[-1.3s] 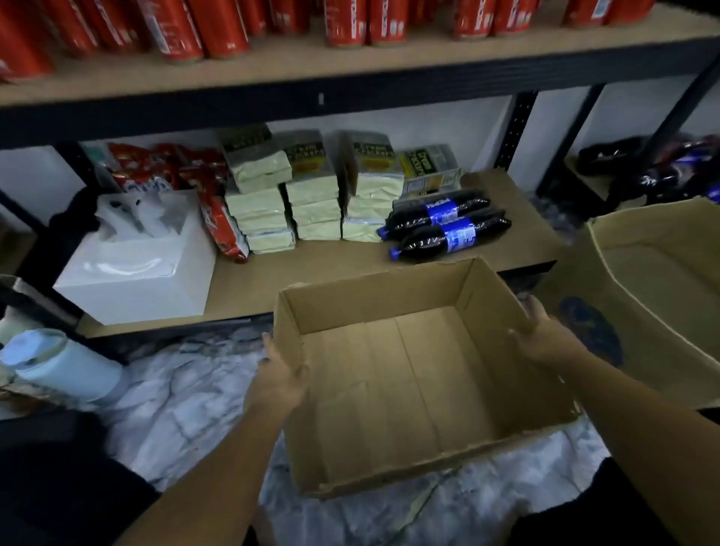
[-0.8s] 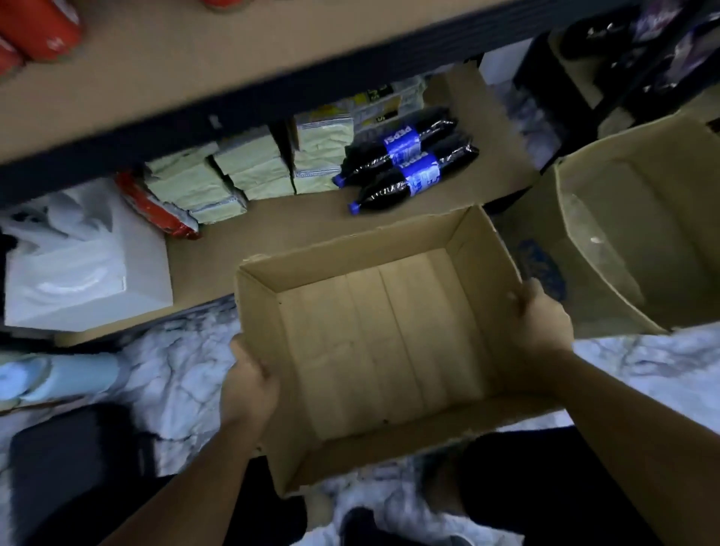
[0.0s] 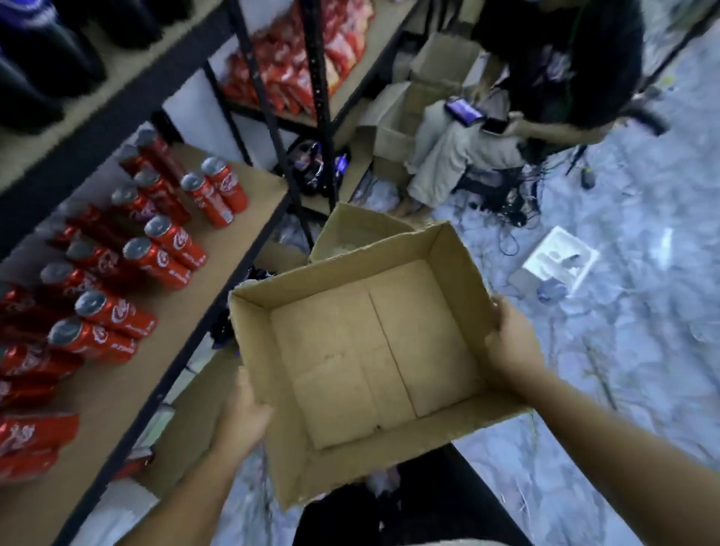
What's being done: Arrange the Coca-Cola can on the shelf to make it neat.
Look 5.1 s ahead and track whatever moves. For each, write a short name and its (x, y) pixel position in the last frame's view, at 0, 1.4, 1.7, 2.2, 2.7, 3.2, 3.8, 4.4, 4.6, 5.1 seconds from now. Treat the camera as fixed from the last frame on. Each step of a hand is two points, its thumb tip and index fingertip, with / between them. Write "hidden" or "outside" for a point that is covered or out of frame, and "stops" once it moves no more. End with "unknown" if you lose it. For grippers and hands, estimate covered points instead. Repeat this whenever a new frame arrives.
shallow open cardboard box: (371, 355) (557, 307) (518, 304) (479, 298) (471, 294) (460, 293) stops
left hand: (279, 398)/(266, 362) (464, 291)/(462, 269) (445, 297)/(437, 274) (422, 298)/(419, 271) (422, 306)/(419, 284) (406, 287)/(399, 272) (400, 287)/(396, 283) (384, 227)/(365, 209) (378, 205)/(352, 182) (316, 197)/(278, 167)
right hand: (495, 341)/(485, 306) (635, 356)/(645, 338) (574, 347)/(582, 329) (521, 340)/(529, 328) (505, 330)/(522, 317) (424, 287)/(425, 283) (412, 268)/(409, 269) (408, 209)/(393, 194) (402, 190)/(379, 171) (331, 174)/(303, 149)

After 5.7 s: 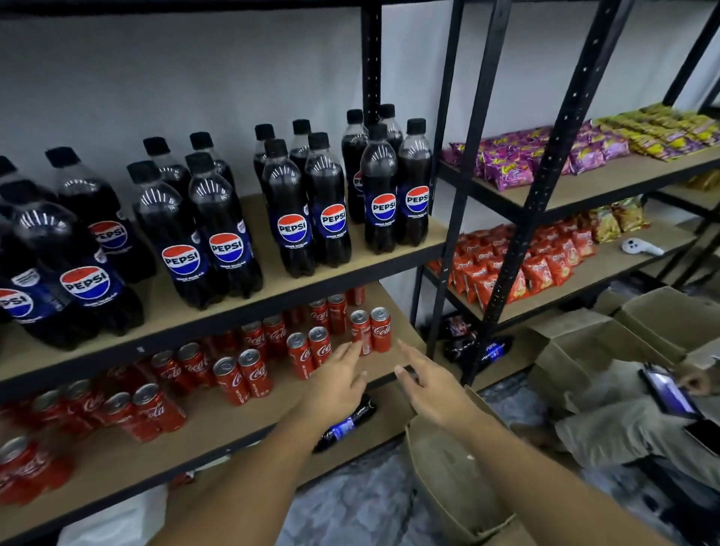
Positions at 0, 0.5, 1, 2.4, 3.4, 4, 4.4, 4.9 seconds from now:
red Coca-Cola can: (361, 332) (361, 332) (361, 332) (366, 344) (374, 346) stops
red Coca-Cola can: (380, 329) (380, 329) (380, 329) (388, 341) (393, 343) stops
left hand: (366, 366)/(358, 331) (361, 350)/(353, 325) (370, 348)/(341, 324) (383, 365)/(364, 333) (379, 369)/(370, 344) (382, 370)/(371, 341) (383, 369)/(370, 338) (349, 329)/(347, 309)
right hand: (396, 367)/(399, 339) (396, 343)/(397, 322) (375, 344)/(384, 321) (385, 353)/(390, 325) (388, 362)/(394, 333) (396, 361)/(401, 335) (396, 363)/(401, 335) (363, 327)/(361, 304)

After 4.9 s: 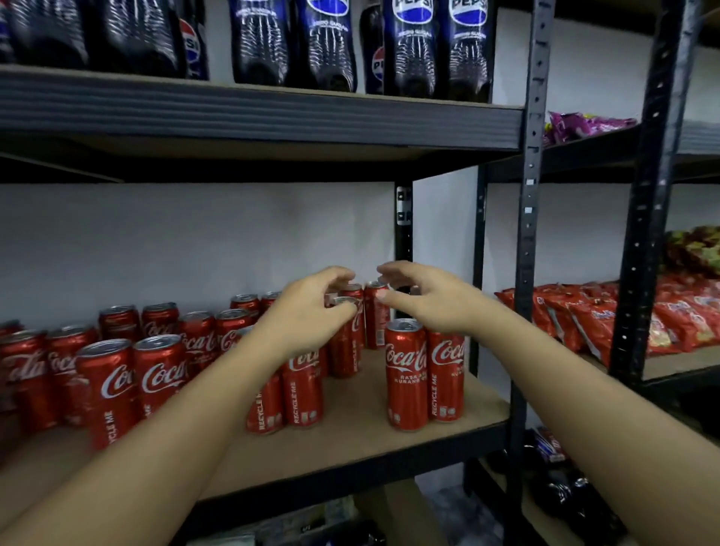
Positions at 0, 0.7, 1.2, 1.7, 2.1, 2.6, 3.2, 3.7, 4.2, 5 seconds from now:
red Coca-Cola can: (318, 343) (317, 337) (356, 340) (378, 340) (376, 337) (382, 336) (379, 344) stops
red Coca-Cola can: (344, 340) (348, 338) (401, 319) (410, 317) (410, 316) (414, 314) (415, 307) stops
left hand: (352, 304)/(353, 272) (318, 314)/(315, 292) (359, 318)/(354, 301) (395, 313)/(371, 306) (386, 312)/(385, 297) (392, 312)/(387, 300) (423, 327)/(419, 309) (425, 350)/(422, 325) (349, 318)/(356, 285) (265, 401)/(243, 352)
right hand: (378, 291)/(378, 265) (343, 320)/(331, 297) (391, 316)/(392, 297) (405, 309)/(403, 295) (405, 308)/(399, 293) (416, 308)/(405, 295) (425, 321)/(421, 306) (438, 346)/(426, 319) (382, 309)/(374, 276) (288, 403)/(311, 356)

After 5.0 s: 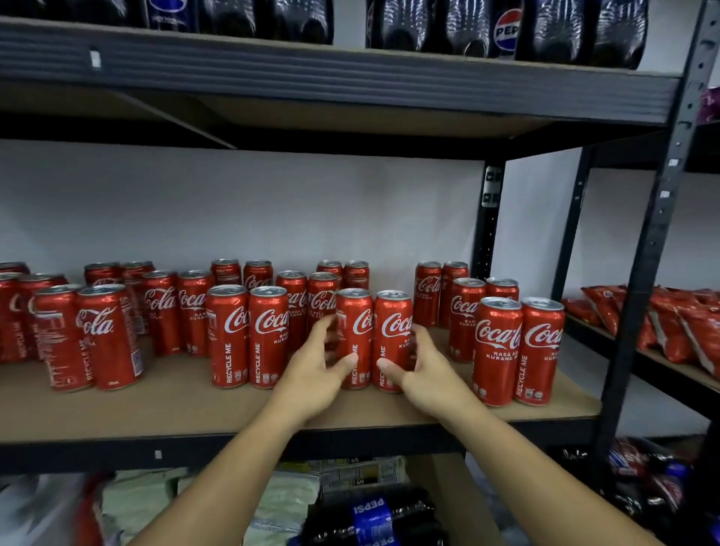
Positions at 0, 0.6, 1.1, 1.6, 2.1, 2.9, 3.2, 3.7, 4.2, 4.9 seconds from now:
red Coca-Cola can: (353, 339) (377, 355) (377, 355) (379, 354) stops
red Coca-Cola can: (391, 341) (423, 354) stops
left hand: (357, 356)/(338, 311) (377, 382)/(367, 334) (380, 402)/(367, 338) (380, 400)/(370, 345) (386, 403)/(376, 354) (393, 386)/(375, 326) (401, 298)/(398, 259) (430, 254)/(437, 237) (442, 267)/(434, 245) (426, 283)/(414, 269)
right hand: (378, 362)/(399, 323) (410, 391)/(436, 334) (410, 399)/(433, 347) (417, 403)/(438, 350) (422, 402)/(438, 351) (423, 393)/(439, 340) (469, 323)/(467, 283) (466, 252)/(461, 242) (455, 262)/(457, 251) (452, 267)/(445, 260)

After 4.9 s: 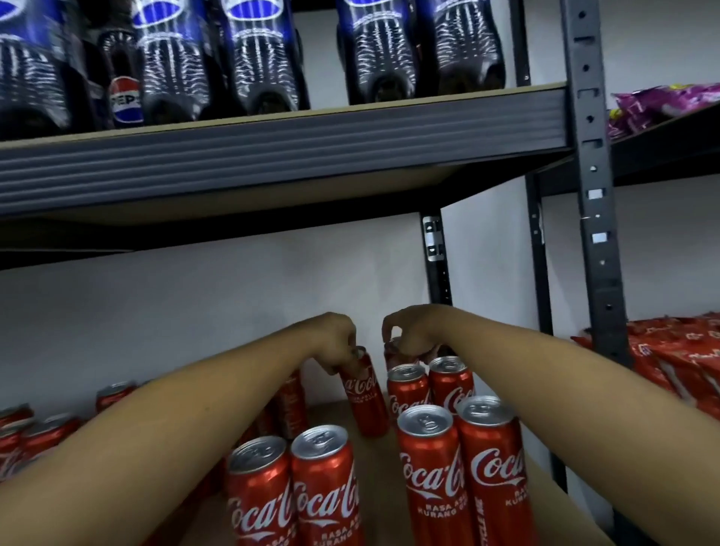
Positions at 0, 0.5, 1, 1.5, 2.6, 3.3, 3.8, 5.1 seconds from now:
red Coca-Cola can: (434, 478) (434, 478) (434, 478) (434, 478) (434, 478) (434, 478) (434, 478) (443, 496)
red Coca-Cola can: (495, 471) (495, 471) (495, 471) (495, 471) (495, 471) (495, 471) (495, 471) (505, 488)
red Coca-Cola can: (263, 499) (263, 499) (263, 499) (263, 499) (263, 499) (263, 540) (263, 540) outside
red Coca-Cola can: (326, 490) (326, 490) (326, 490) (326, 490) (326, 490) (330, 523) (335, 522) (331, 536)
red Coca-Cola can: (363, 392) (277, 412) (281, 413) (281, 412) (293, 412) (292, 424) stops
red Coca-Cola can: (399, 359) (333, 397) (324, 402) (323, 404) (335, 403) stops
left hand: (362, 375)/(350, 356) (288, 408)/(280, 377) (278, 413)/(278, 394) (280, 403)/(285, 390) (302, 401)/(303, 385) (250, 462)/(280, 433) (261, 499)/(284, 447) (449, 477)/(438, 426)
right hand: (391, 349)/(385, 340) (345, 385)/(314, 368) (306, 405)/(306, 365) (325, 407)/(301, 362) (323, 408)/(313, 361) (286, 454)/(292, 403) (292, 478)/(288, 412) (476, 456)/(459, 388)

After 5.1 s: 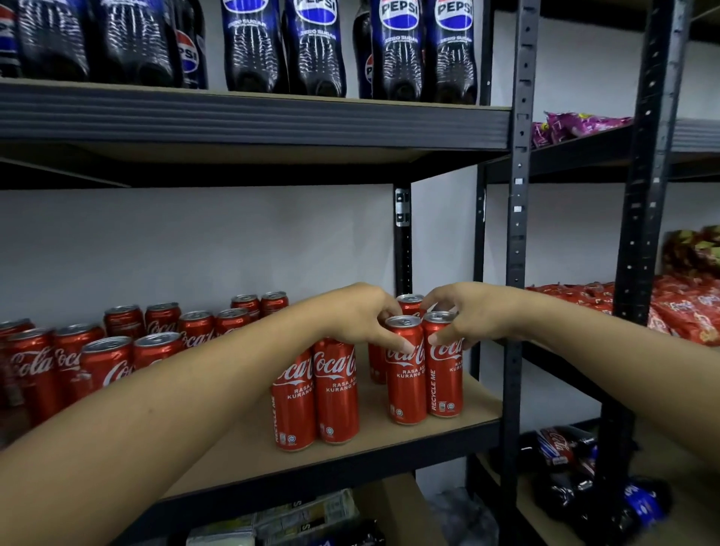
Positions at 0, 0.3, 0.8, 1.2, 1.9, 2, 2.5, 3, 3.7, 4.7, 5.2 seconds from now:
red Coca-Cola can: (292, 400) (292, 400) (289, 391) (296, 390) (300, 384) stops
red Coca-Cola can: (108, 365) (108, 365) (108, 365) (108, 365) (108, 365) (58, 410) (106, 410) (132, 411) (128, 418) (139, 415) (136, 417)
red Coca-Cola can: (159, 350) (159, 350) (159, 350) (159, 350) (159, 350) (82, 410) (124, 414) (145, 417) (143, 417) (161, 415) (159, 417)
left hand: (415, 348)/(406, 327) (385, 342)/(385, 305) (299, 374)/(299, 329) (301, 377)/(302, 318) (90, 360)/(78, 308) (93, 383)/(63, 327) (115, 425)/(112, 386) (142, 450)/(146, 397) (139, 471)/(146, 404) (148, 469)/(150, 403) (148, 471)/(148, 405)
right hand: (430, 340)/(421, 306) (403, 317)/(396, 281) (313, 363)/(320, 313) (315, 356)/(321, 304) (121, 395)/(150, 336) (105, 410)/(159, 341) (155, 426)/(197, 366) (181, 446)/(215, 381) (172, 457)/(218, 388) (196, 463)/(226, 392) (199, 462)/(221, 390)

